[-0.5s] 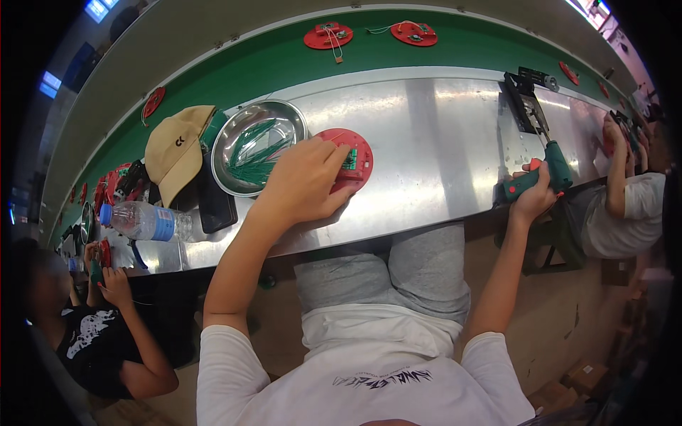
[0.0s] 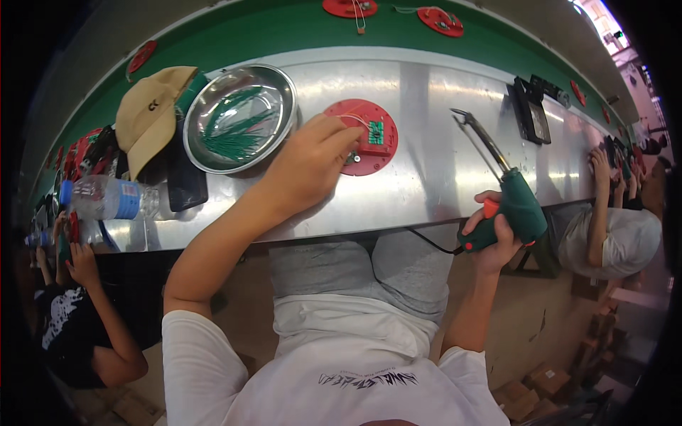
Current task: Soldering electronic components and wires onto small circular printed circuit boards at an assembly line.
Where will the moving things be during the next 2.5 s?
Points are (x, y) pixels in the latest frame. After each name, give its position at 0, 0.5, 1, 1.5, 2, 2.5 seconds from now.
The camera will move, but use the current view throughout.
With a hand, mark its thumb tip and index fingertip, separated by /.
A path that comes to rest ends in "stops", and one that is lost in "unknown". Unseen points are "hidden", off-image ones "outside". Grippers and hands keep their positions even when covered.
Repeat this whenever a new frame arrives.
green soldering gun: (517, 200) (466, 210) (464, 201) (464, 194) (484, 197) (476, 196)
right hand: (501, 215)/(498, 186) (450, 237)/(451, 203) (446, 231)/(450, 199) (445, 224)/(447, 202) (465, 220)/(465, 186) (457, 219)/(460, 185)

